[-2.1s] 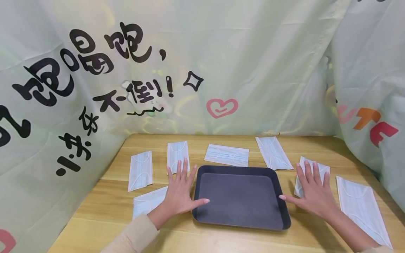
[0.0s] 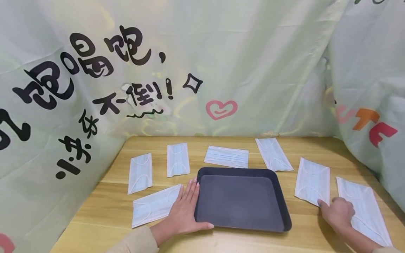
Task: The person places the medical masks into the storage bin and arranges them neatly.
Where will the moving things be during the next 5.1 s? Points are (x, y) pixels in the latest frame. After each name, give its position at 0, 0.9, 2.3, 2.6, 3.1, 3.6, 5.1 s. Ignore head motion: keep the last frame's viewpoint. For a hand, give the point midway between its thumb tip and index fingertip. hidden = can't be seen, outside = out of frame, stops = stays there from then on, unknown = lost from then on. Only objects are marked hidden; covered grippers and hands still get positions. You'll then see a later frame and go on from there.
light blue medical mask: (313, 182) (313, 182) (315, 182) (317, 179) (315, 178) (319, 173) (265, 184)
right hand: (332, 203) (331, 203) (333, 200) (339, 191) (339, 184) (348, 175) (293, 175)

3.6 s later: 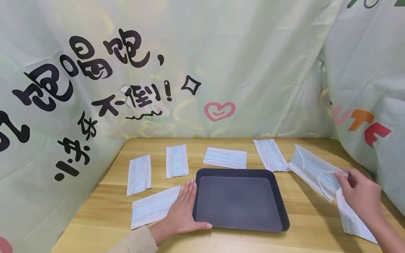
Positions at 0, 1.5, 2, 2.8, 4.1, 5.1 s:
light blue medical mask: (316, 172) (263, 184) (250, 189) (240, 197) stops
right hand: (344, 175) (290, 174) (272, 180) (261, 187) (268, 170) (289, 149)

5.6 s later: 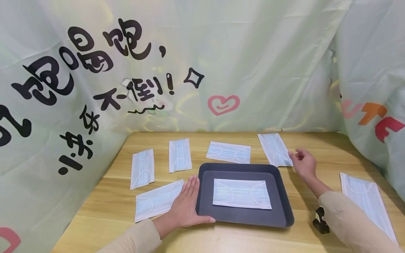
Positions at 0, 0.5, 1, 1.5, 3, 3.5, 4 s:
light blue medical mask: (275, 150) (275, 150) (276, 150) (276, 150) (295, 153) (299, 155) (302, 153)
right hand: (298, 152) (299, 157) (298, 164) (298, 168) (325, 157) (331, 156) (334, 155)

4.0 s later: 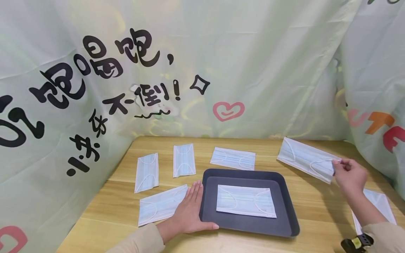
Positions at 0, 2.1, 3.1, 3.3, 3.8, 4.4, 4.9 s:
light blue medical mask: (308, 160) (263, 187) (246, 196) (246, 197) (246, 198) stops
right hand: (340, 163) (292, 183) (271, 188) (271, 190) (271, 190) (272, 191) (274, 188)

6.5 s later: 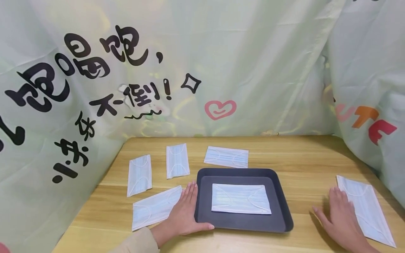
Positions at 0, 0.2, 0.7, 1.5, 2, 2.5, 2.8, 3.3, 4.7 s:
light blue medical mask: (364, 209) (364, 209) (365, 209) (349, 203) (338, 197) (326, 193) stops
right hand: (329, 197) (335, 201) (341, 208) (332, 207) (326, 208) (318, 206) (322, 202) (353, 202) (360, 212)

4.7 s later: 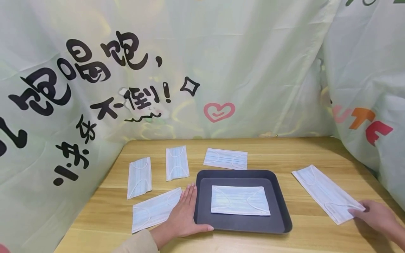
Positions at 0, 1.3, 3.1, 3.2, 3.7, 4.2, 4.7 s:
light blue medical mask: (327, 194) (328, 179) hidden hidden (266, 184) (249, 190) (241, 195)
right hand: (358, 212) (366, 179) unknown

